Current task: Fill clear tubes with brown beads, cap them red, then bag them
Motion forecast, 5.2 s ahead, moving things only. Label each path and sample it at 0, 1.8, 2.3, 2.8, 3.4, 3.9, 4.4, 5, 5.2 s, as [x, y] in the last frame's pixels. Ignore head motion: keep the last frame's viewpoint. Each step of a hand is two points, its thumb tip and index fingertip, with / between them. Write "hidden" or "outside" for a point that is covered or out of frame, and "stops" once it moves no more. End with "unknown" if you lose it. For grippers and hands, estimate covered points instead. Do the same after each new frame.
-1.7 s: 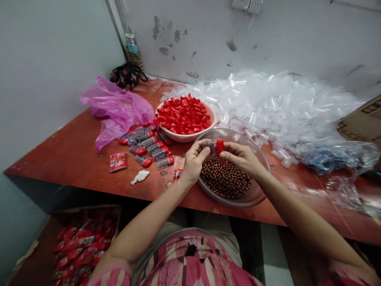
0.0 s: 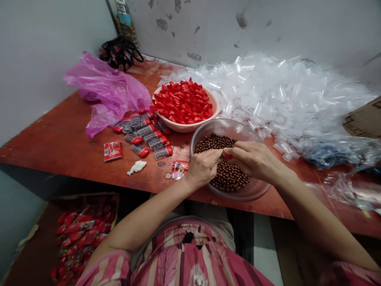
clear plastic tube: [221, 154] [203, 135] [198, 133] [224, 146] [232, 152] [224, 155] [222, 146] [223, 147] [221, 151]
red flip cap: [227, 154] [202, 147] [215, 142] [229, 137] [245, 149] [231, 153] [230, 138] [229, 143] [226, 150]
left hand: [220, 159]/[228, 154] [205, 140]/[207, 129] [200, 136]/[200, 126] [222, 146]/[224, 139] [228, 154]/[233, 146] [224, 157]/[233, 152] [223, 146]/[224, 137] [224, 151]/[229, 143] [222, 154]/[228, 147]
right hand: [232, 157]/[226, 157] [223, 139]/[224, 143] [207, 144]/[202, 144] [225, 142]/[221, 135] [238, 153]/[236, 139] [230, 158]/[232, 159] [245, 152]/[239, 135] [233, 146]/[226, 137] [226, 149]/[221, 143]

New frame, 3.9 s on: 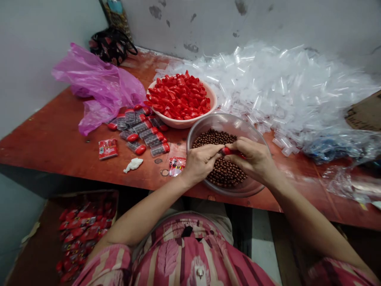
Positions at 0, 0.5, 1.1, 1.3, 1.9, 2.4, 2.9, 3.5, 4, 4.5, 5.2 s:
clear plastic tube: [220, 153] [218, 142] [218, 144] [217, 148] [215, 144] [221, 151] [219, 151] [220, 150] [218, 146] [140, 115] [136, 119]
red flip cap: [226, 150] [224, 135] [223, 140] [221, 147] [220, 137] [228, 148] [227, 148] [231, 146] [227, 140] [143, 107] hidden
left hand: [221, 154]/[230, 149] [219, 143]/[221, 133] [221, 148]/[225, 139] [219, 151]/[225, 144] [215, 143]/[216, 127] [219, 151]/[224, 132] [217, 151]/[221, 133] [218, 149]/[224, 142] [217, 144]/[220, 134] [139, 112]/[142, 107] [181, 113]/[177, 99]
right hand: [226, 155]/[229, 156] [242, 148]/[236, 131] [229, 143]/[222, 133] [222, 146]/[217, 140] [241, 137]/[233, 132] [233, 141]/[219, 139] [223, 144]/[217, 144] [232, 141]/[223, 145] [233, 129]/[215, 137] [270, 130]/[267, 130] [268, 130]/[270, 121]

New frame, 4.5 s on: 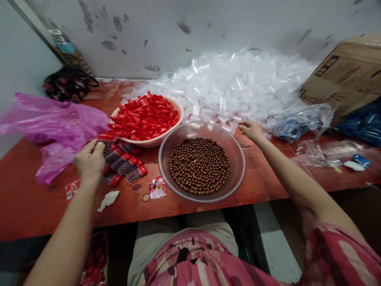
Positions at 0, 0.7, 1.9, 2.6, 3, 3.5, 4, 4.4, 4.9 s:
clear plastic tube: hidden [235, 121] [201, 157] [190, 162] [190, 159] [188, 158] [179, 155] [178, 155] [165, 150]
red flip cap: hidden hidden hidden hidden hidden hidden hidden [168, 111] [179, 144]
clear plastic tube: hidden hidden [187, 156] [178, 156] stops
left hand: [101, 143]/[104, 138] [138, 136]/[131, 124] [182, 152]/[180, 143] [179, 155]/[180, 143] [188, 164]/[193, 152] [184, 163]/[190, 151] [176, 159]/[181, 151] [175, 158]/[179, 150] [162, 151]/[165, 145]
right hand: [238, 125]/[236, 125] [235, 126]/[235, 117] [198, 162]/[192, 155] [193, 169]/[186, 155] [195, 165]/[185, 150] [193, 163]/[196, 158] [167, 116]/[168, 119] [169, 113]/[169, 115] [181, 150]/[176, 143]

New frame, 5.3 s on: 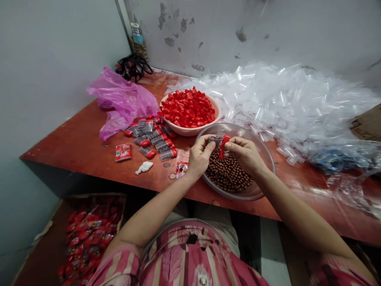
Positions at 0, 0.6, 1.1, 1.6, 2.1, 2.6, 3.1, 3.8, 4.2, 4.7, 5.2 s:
clear plastic tube: [216, 143] [217, 144] [222, 146] [222, 155] [223, 149] [225, 152] [221, 152] hidden hidden [146, 128] [146, 128]
red flip cap: [224, 144] [222, 142] [230, 144] [227, 154] [228, 142] [231, 148] [225, 148] hidden hidden [151, 123] [151, 123]
clear plastic tube: [221, 146] [221, 146] [221, 146] [221, 146] [221, 146] [221, 146] [221, 146] [221, 146] [217, 146] [210, 156] [229, 146]
left hand: [216, 142]/[216, 137] [216, 143]/[217, 139] [219, 148]/[224, 143] [223, 158]/[229, 153] [221, 146]/[222, 139] [223, 153]/[228, 146] [219, 151]/[225, 143] unknown
right hand: [225, 144]/[227, 147] [223, 143]/[224, 139] [231, 148]/[228, 136] [231, 157]/[225, 155] [243, 147]/[238, 137] [235, 146]/[222, 141] [224, 146]/[219, 147] [232, 147]/[218, 147] [223, 151]/[221, 153] [214, 166]/[212, 160] [225, 155]/[223, 149]

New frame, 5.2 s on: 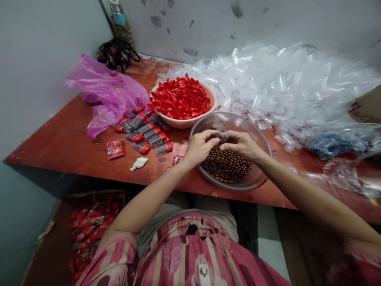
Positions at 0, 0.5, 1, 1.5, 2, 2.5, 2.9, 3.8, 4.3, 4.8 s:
clear plastic tube: [222, 137] [218, 138] [216, 141] [212, 138] [206, 134] [197, 125] [198, 129] [217, 137] [211, 137] [212, 134]
red flip cap: hidden hidden hidden hidden hidden [198, 111] [204, 98] [220, 153] [220, 153] [223, 140]
left hand: [219, 139]/[222, 134] [218, 146]/[223, 137] [218, 147]/[225, 139] [220, 143]/[224, 135] [222, 144]/[227, 137] [217, 140]/[220, 131] [216, 140]/[219, 132] [218, 141]/[222, 132] [215, 139]/[219, 130] [218, 140]/[221, 133]
right hand: [221, 146]/[219, 140] [228, 158]/[225, 157] [228, 138]/[224, 131] [231, 131]/[226, 125] [211, 107]/[208, 107] [197, 114]/[196, 113] [200, 99]/[199, 99] [230, 130]/[219, 130] [234, 126]/[231, 121] [220, 136]/[218, 133]

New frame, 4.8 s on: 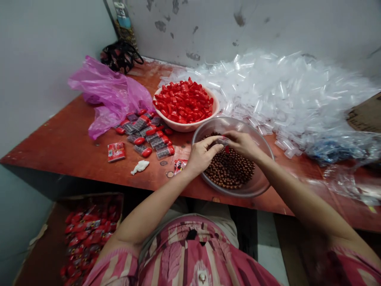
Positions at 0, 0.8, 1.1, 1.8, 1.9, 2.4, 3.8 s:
clear plastic tube: [222, 142] [221, 151] [223, 146] [223, 149] [222, 150] [172, 129] hidden
red flip cap: [227, 145] [227, 149] [228, 140] [229, 145] [227, 145] [180, 121] hidden
clear plastic tube: hidden hidden hidden hidden hidden [270, 134] [228, 135]
left hand: [222, 146]/[224, 139] [223, 152]/[229, 148] [222, 145]/[225, 137] [222, 149]/[228, 143] [222, 149]/[227, 143] [172, 128]/[170, 121] [227, 143]/[229, 129]
right hand: [223, 141]/[220, 138] [232, 153]/[222, 148] [234, 145]/[228, 133] [231, 143]/[223, 147] [229, 143]/[224, 145] [273, 132]/[267, 130] [231, 143]/[230, 130]

